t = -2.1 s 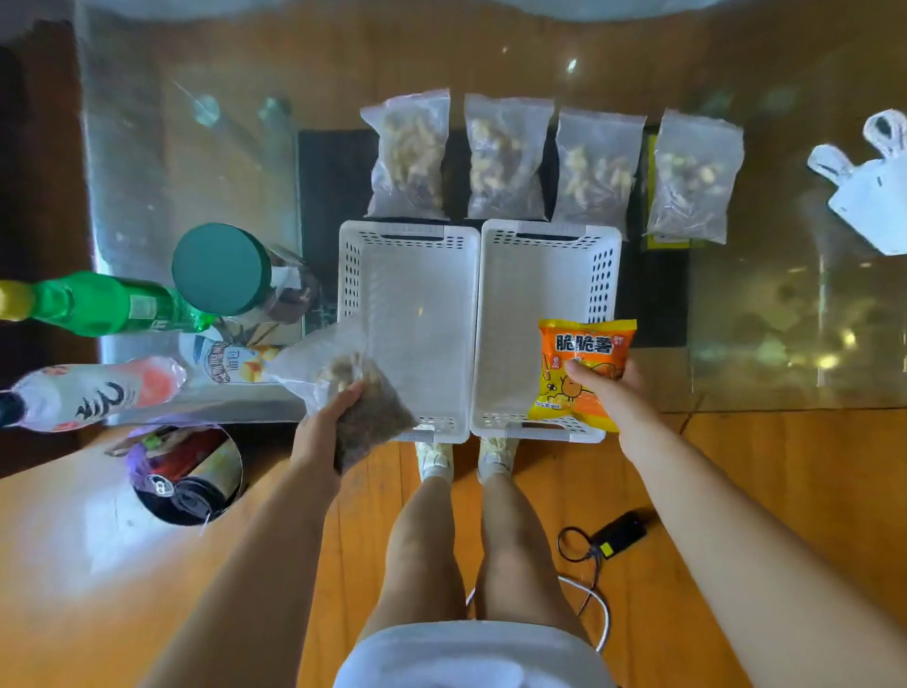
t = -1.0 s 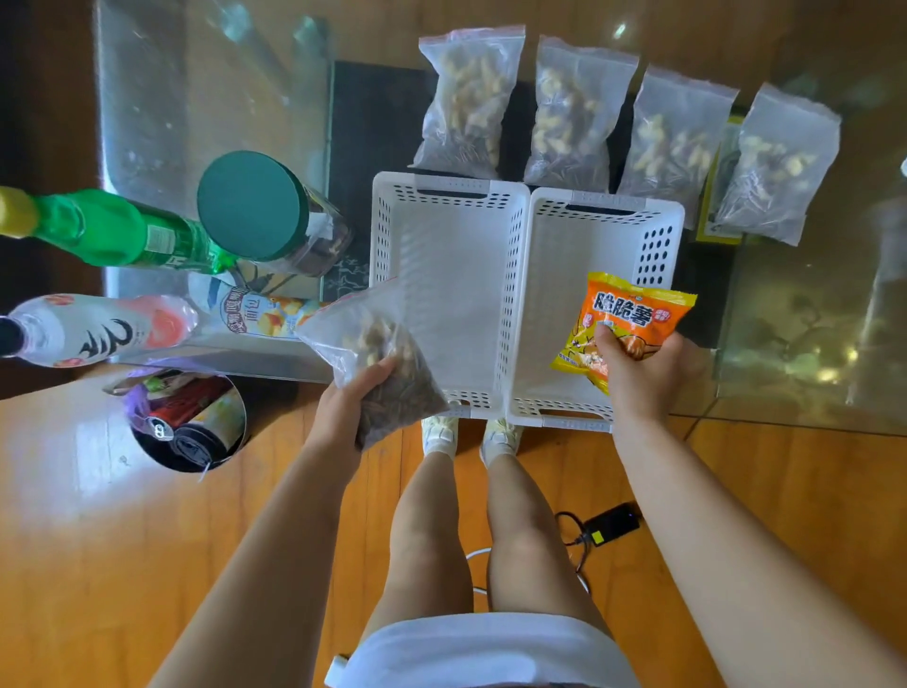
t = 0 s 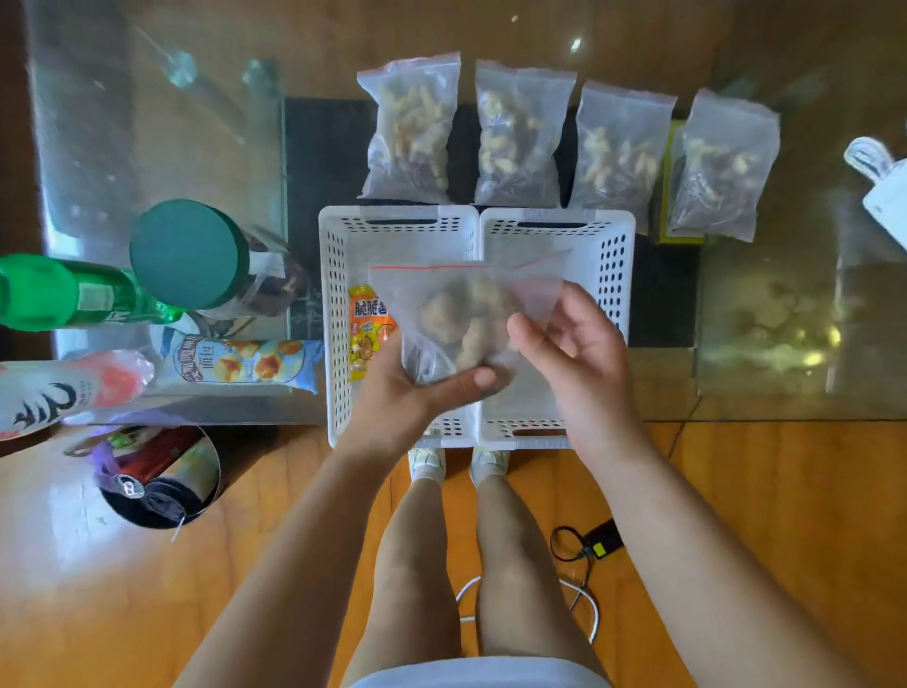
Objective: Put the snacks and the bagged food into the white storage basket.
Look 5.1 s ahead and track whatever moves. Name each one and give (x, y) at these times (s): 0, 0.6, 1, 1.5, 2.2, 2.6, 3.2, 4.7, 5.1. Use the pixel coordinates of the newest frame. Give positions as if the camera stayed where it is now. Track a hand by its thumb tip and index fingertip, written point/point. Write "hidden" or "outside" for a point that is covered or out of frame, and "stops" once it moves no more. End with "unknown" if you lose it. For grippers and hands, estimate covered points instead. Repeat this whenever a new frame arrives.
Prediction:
clear zip bag of nuts: (465, 321) (549, 344) (552, 294) (535, 234) (540, 224) stops
clear zip bag of nuts: (618, 153) (618, 153) (618, 153) (618, 153) (618, 153) (618, 153) (641, 164) (646, 176) (808, 124)
clear zip bag of nuts: (724, 166) (724, 166) (724, 166) (724, 166) (724, 166) (724, 166) (748, 194) (727, 275) (763, 266)
left hand: (489, 382)/(481, 341) (525, 346)/(534, 339) (527, 282)/(527, 265) (506, 202)/(514, 201) (557, 145)/(565, 119) (653, 123)/(665, 68) (677, 118)/(658, 111) (652, 138)/(634, 138) (810, 72)/(753, 92)
right hand: (508, 316)/(502, 291) (584, 347)/(583, 349) (600, 285)/(596, 282) (580, 206)/(572, 203) (619, 191)/(600, 170) (724, 127)/(741, 77) (779, 159)/(805, 178) (757, 251)/(746, 276) (820, 259)/(807, 250)

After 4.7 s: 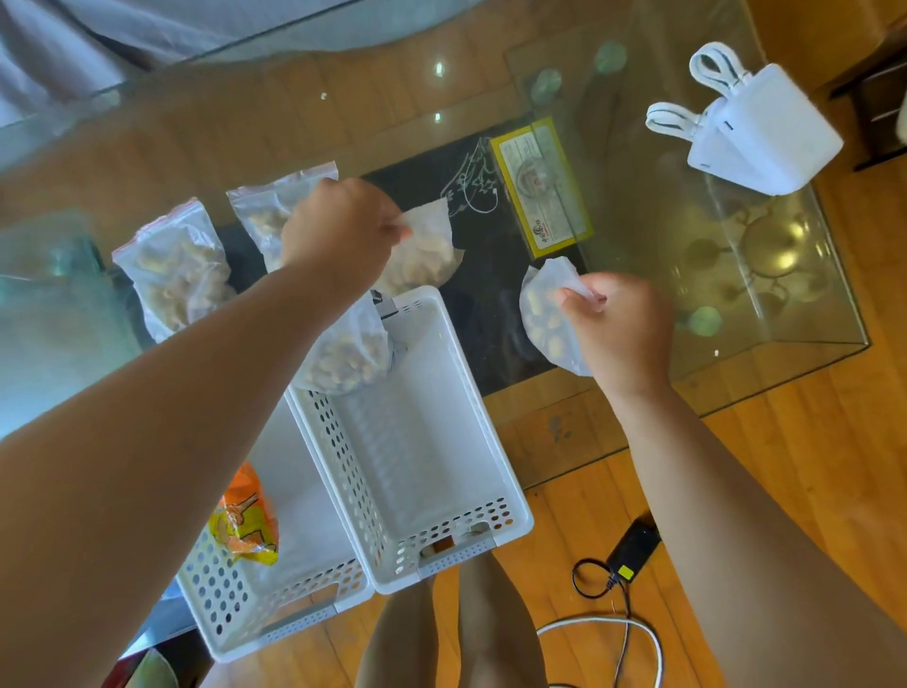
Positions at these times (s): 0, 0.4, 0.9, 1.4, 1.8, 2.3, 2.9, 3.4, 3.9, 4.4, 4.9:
clear zip bag of nuts: (177, 270) (177, 270) (177, 270) (177, 270) (177, 270) (177, 270) (177, 270) (177, 270) (177, 270) (180, 290) (175, 309)
clear zip bag of nuts: (276, 216) (276, 216) (276, 216) (276, 216) (276, 216) (276, 216) (276, 216) (276, 216) (276, 216) (295, 250) (303, 210)
clear zip bag of nuts: (419, 252) (417, 238) (321, 468) (372, 443) (364, 429) (353, 403) (339, 399) (333, 404) stops
clear zip bag of nuts: (556, 315) (542, 333) (444, 487) (372, 501) (372, 484) (369, 452) stops
left hand: (404, 216)/(396, 217) (383, 185)/(368, 207) (278, 453)/(303, 442) (349, 435)/(363, 420) (334, 442)/(339, 400) (317, 388)/(328, 368) (279, 405)/(290, 387) (159, 365)/(175, 325) (166, 233)/(151, 188) (154, 242)/(144, 250) (144, 283)/(131, 270)
right hand: (570, 283)/(573, 311) (587, 312)/(577, 301) (496, 483)/(486, 460) (385, 498)/(388, 504) (383, 500)/(379, 467) (369, 415)/(371, 404) (354, 467)/(310, 415) (284, 374)/(279, 321) (278, 214)/(271, 153) (262, 183)/(277, 197) (312, 180)/(326, 181)

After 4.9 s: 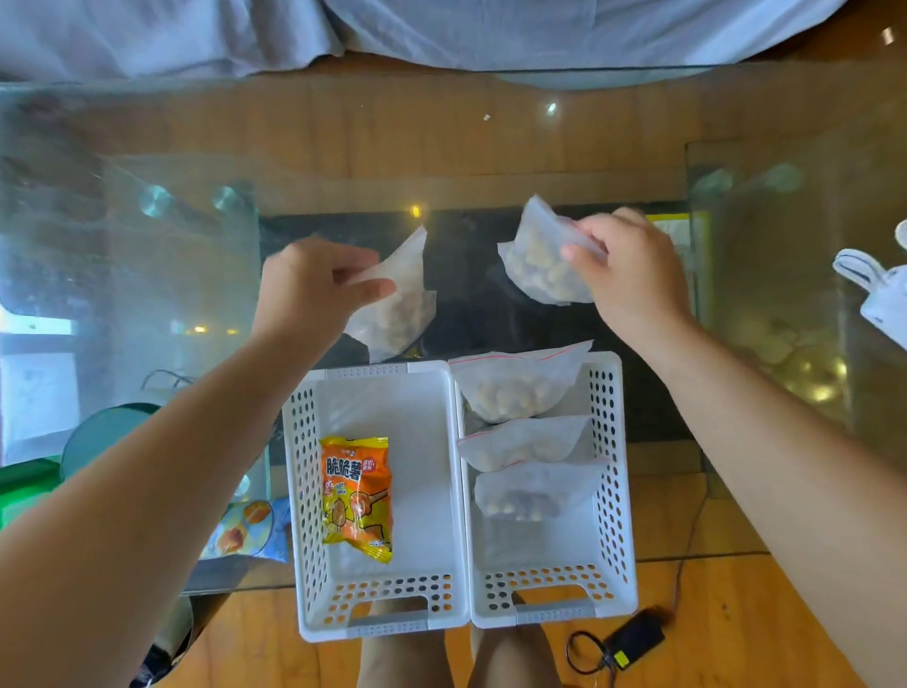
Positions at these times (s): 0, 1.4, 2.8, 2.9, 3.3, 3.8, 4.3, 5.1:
clear zip bag of nuts: (393, 302) (413, 285) (554, 576) (549, 566) (530, 551) (537, 548) stops
clear zip bag of nuts: (546, 255) (579, 257) (705, 536) (700, 531) (692, 514) (744, 523) (654, 499) (640, 498)
left hand: (390, 276)/(372, 257) (384, 263)/(392, 273) (550, 603)/(550, 576) (538, 591)/(534, 564) (523, 539)/(526, 507) (584, 554)/(599, 494) (564, 539)/(574, 484) (542, 585)/(571, 523)
right hand: (573, 236)/(574, 236) (618, 269)/(630, 308) (756, 567)/(717, 544) (750, 562)/(715, 540) (742, 541)/(709, 515) (797, 553)/(764, 518) (696, 523)/(671, 502) (658, 512)/(673, 458)

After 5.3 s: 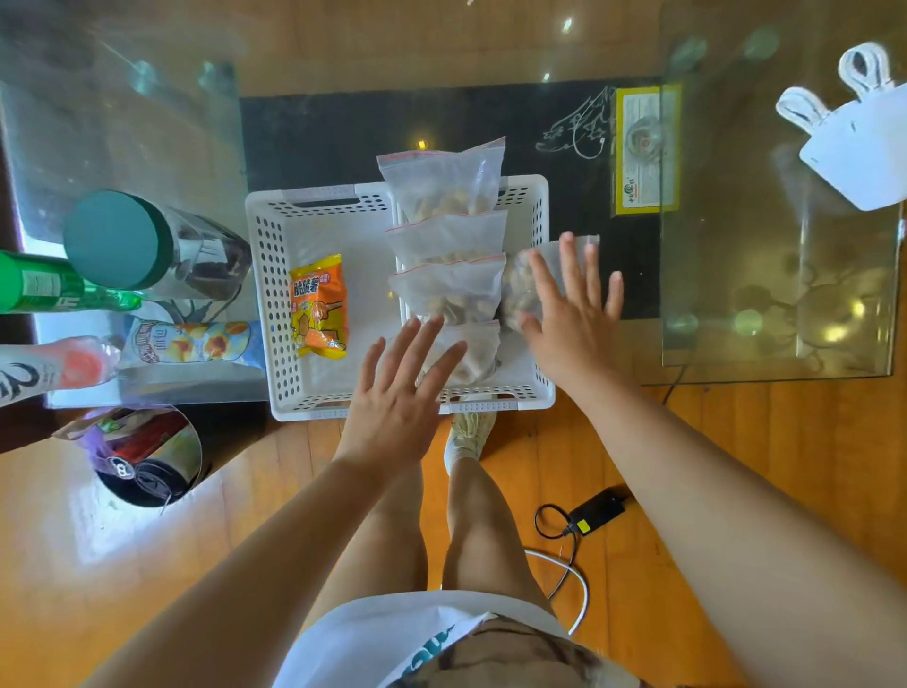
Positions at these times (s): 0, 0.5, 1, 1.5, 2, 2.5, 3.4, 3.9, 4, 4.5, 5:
light blue bread packet: (193, 343) (193, 343) (193, 343) (193, 343) (164, 343) (168, 332) (332, 267) (262, 265) stops
white and pink bottle with black cap: (57, 367) (57, 367) (57, 367) (57, 367) (64, 362) (101, 363) (144, 339) (131, 335) (132, 335) (135, 317) (169, 267)
clear jar with green lid: (153, 247) (153, 247) (153, 247) (153, 247) (153, 247) (153, 247) (153, 247) (153, 247) (153, 247) (101, 225) (126, 375)
left hand: (423, 407)/(449, 344) (429, 389)/(446, 325) (257, 405)/(240, 334) outside outside (9, 378)/outside (83, 344)/(59, 322) (88, 349)/(58, 320) (90, 351)/(61, 320) (97, 335)/(77, 308) (134, 287)/(129, 244)
right hand: (526, 307)/(536, 247) (490, 351)/(489, 322) (412, 360)/(434, 305) (172, 344)/(171, 323) (210, 379)/(201, 361) (204, 408)/(201, 381) (329, 334)/(364, 291) (205, 286)/(244, 222) (118, 274)/(137, 180) (82, 275)/(62, 141) (99, 439)/(98, 304)

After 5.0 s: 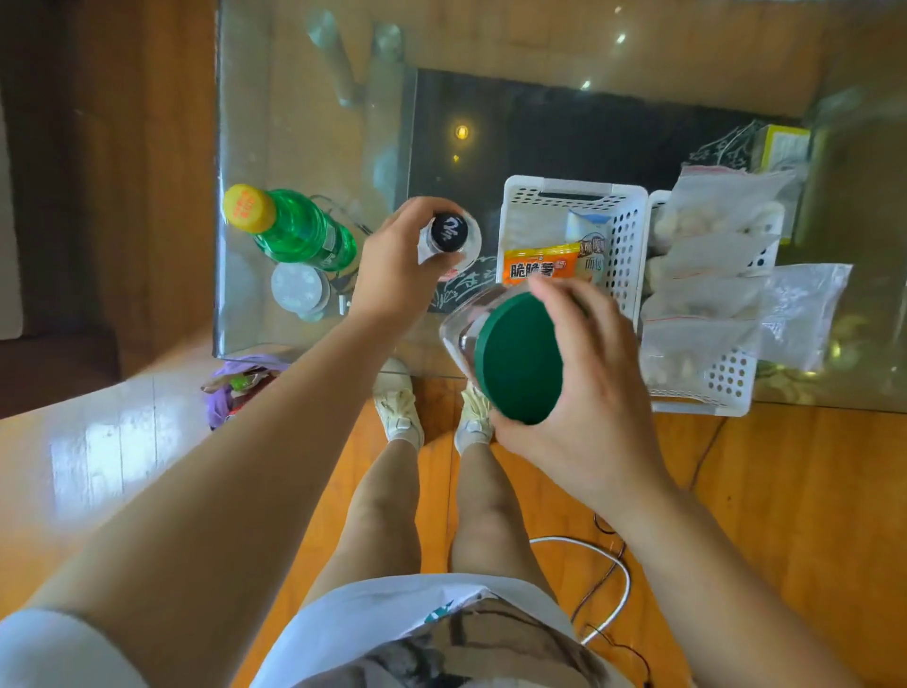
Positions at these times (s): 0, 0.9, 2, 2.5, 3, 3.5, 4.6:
white and pink bottle with black cap: (451, 240) (445, 241) (444, 241) (476, 245) stops
clear jar with green lid: (507, 348) (411, 332) (427, 333) (427, 333) (427, 333) (427, 333) (440, 316)
green bottle with yellow cap: (295, 228) (295, 228) (300, 228) (384, 236) (409, 238) stops
left hand: (454, 258)/(455, 215) (380, 352)/(381, 335) (324, 230)/(310, 189) (420, 246)/(407, 204) (422, 269)/(430, 207) (417, 312)/(361, 231) (439, 345)/(425, 315)
right hand: (494, 407)/(533, 278) (423, 372)/(380, 301) (435, 252)/(432, 204) (482, 257)/(473, 211) (474, 263)/(459, 211) stops

